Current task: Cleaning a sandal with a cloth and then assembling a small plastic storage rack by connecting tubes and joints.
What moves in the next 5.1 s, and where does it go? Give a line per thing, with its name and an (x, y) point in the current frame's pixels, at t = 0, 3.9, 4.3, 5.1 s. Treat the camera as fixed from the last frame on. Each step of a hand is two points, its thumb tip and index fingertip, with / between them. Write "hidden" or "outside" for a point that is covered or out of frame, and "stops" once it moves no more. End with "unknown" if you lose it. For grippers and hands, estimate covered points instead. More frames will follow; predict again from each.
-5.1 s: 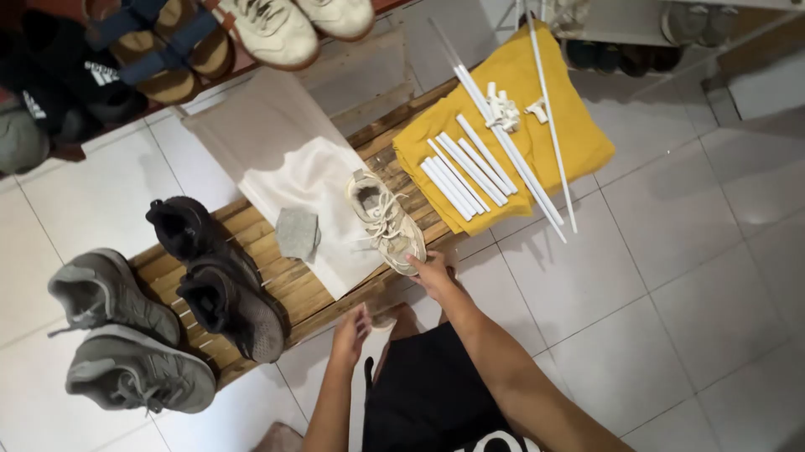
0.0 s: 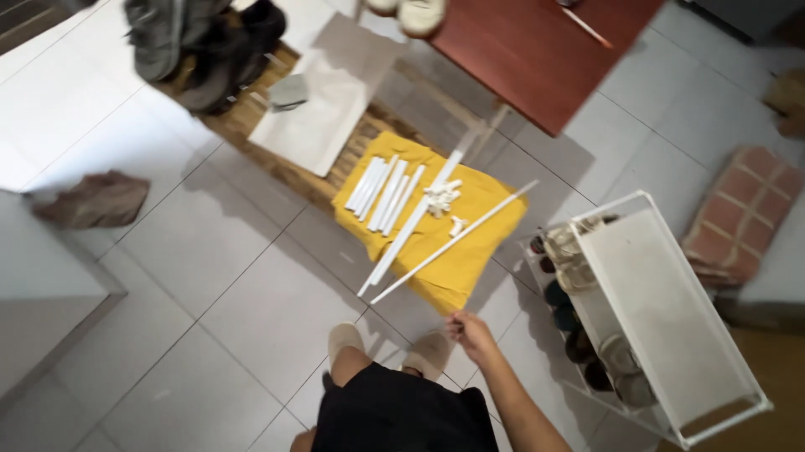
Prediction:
grey cleaning cloth: (288, 92) outside outside outside
right hand: (454, 314)/(450, 313) outside outside outside

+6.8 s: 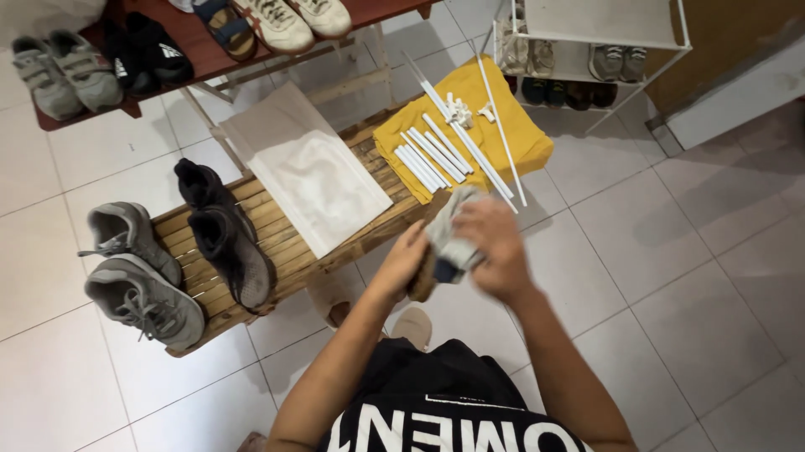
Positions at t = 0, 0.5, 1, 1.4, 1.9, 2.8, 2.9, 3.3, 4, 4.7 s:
grey cleaning cloth: (454, 230) (407, 263) (422, 226) (391, 261) (449, 204) (410, 264) (438, 227) (447, 249) (442, 248) (427, 256)
navy strap sandal with tan sole: (434, 261) (422, 226) (401, 265) (381, 289) (397, 264) (397, 312) (407, 289) (390, 262) (379, 245) (364, 220)
left hand: (439, 226)/(431, 220) (408, 219)/(415, 223) (404, 225)/(397, 225) (387, 231)/(381, 231) (379, 239)/(407, 243) (405, 251)/(420, 247) (401, 249)/(416, 253) (356, 222)/(390, 227) (326, 207)/(372, 201) (301, 205)/(353, 194)
right hand: (477, 237)/(450, 235) (406, 281)/(404, 283) (435, 233)/(421, 233) (410, 265)/(399, 269) (454, 210)/(443, 195) (432, 267)/(405, 277) (459, 232)/(432, 230) (450, 251)/(446, 236) (445, 245)/(441, 232) (428, 258)/(420, 238)

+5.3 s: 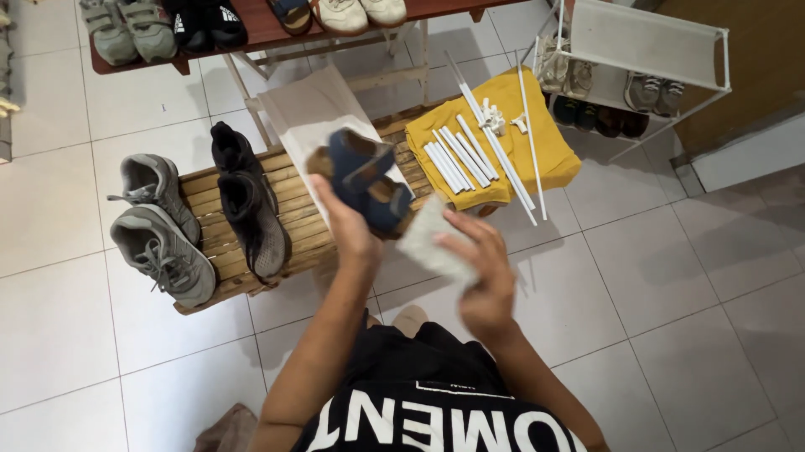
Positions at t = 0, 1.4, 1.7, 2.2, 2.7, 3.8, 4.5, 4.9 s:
grey cleaning cloth: (435, 242) (434, 268) (439, 258) (434, 269) (469, 228) (481, 243) (493, 233) (469, 254)
navy strap sandal with tan sole: (361, 183) (404, 205) (376, 214) (385, 221) (394, 222) (427, 240) (436, 252) (410, 230)
left hand: (319, 172)/(353, 154) (357, 177)/(399, 179) (332, 171)/(376, 183) (348, 190)/(370, 184) (363, 208)/(366, 192) (412, 217)/(415, 191) (406, 198)/(442, 212) (371, 186)/(412, 185)
right hand: (467, 250)/(433, 239) (432, 265)/(422, 260) (448, 263)/(429, 255) (437, 268)/(443, 248) (477, 224)/(483, 200) (486, 243)/(468, 242) (483, 228)/(478, 216) (457, 249)/(448, 230)

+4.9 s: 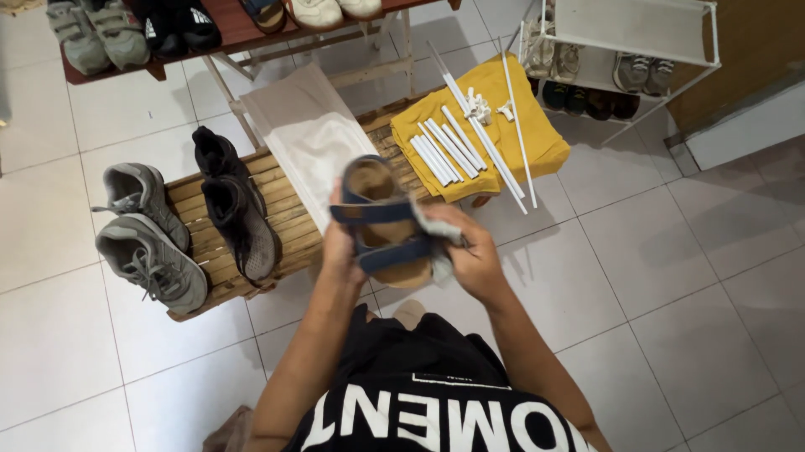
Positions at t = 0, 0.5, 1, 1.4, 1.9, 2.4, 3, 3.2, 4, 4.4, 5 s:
grey cleaning cloth: (441, 242) (431, 263) (479, 223) (485, 217) (456, 246) (441, 266) (419, 268) (452, 265) (504, 238) (591, 198) (653, 193)
navy strap sandal with tan sole: (384, 222) (343, 203) (416, 245) (437, 270) (389, 212) (371, 204) (378, 195) (363, 199) (521, 176) (613, 111) (637, 77)
left hand: (340, 180)/(384, 178) (273, 197)/(311, 173) (348, 212)/(412, 197) (413, 263)/(428, 243) (345, 190)/(397, 198) (350, 183)/(348, 177) (345, 185)/(364, 178) (324, 178)/(366, 172) (514, 156)/(501, 157) (592, 101)/(577, 116) (614, 87)/(606, 105)
right hand: (430, 238)/(418, 220) (435, 260)/(435, 233) (460, 221)/(468, 185) (450, 226)/(467, 190) (455, 247)/(450, 231) (433, 262)/(430, 237) (428, 276)/(401, 252) (469, 281)/(442, 253) (483, 250)/(500, 246) (585, 193)/(576, 182) (655, 185)/(648, 172)

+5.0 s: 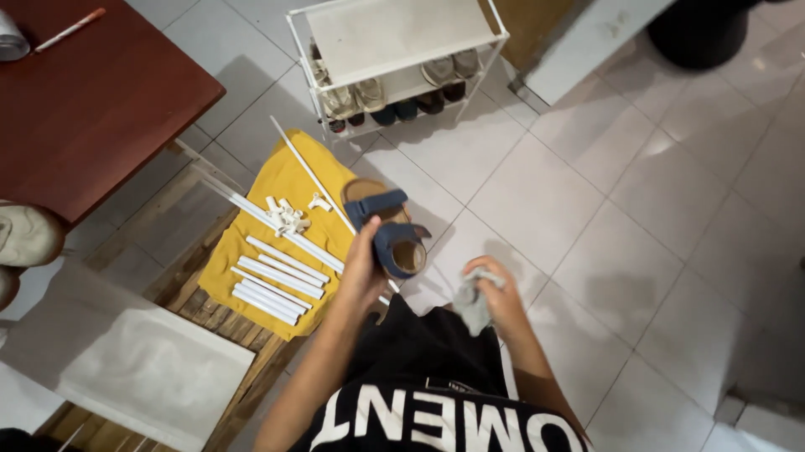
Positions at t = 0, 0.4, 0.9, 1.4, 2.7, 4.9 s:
grey cleaning cloth: (475, 299) (450, 200) (495, 141) (444, 158) (461, 181) outside
navy strap sandal with tan sole: (385, 227) (381, 186) (460, 136) (419, 106) (392, 92) hidden
left hand: (379, 216)/(388, 221) (379, 168)/(380, 186) (435, 82)/(453, 146) (468, 252)/(432, 247) (466, 263)/(444, 260) outside
right hand: (475, 286)/(463, 274) (434, 201)/(425, 174) (477, 147)/(466, 146) (436, 134)/(438, 136) (455, 158)/(453, 161) outside

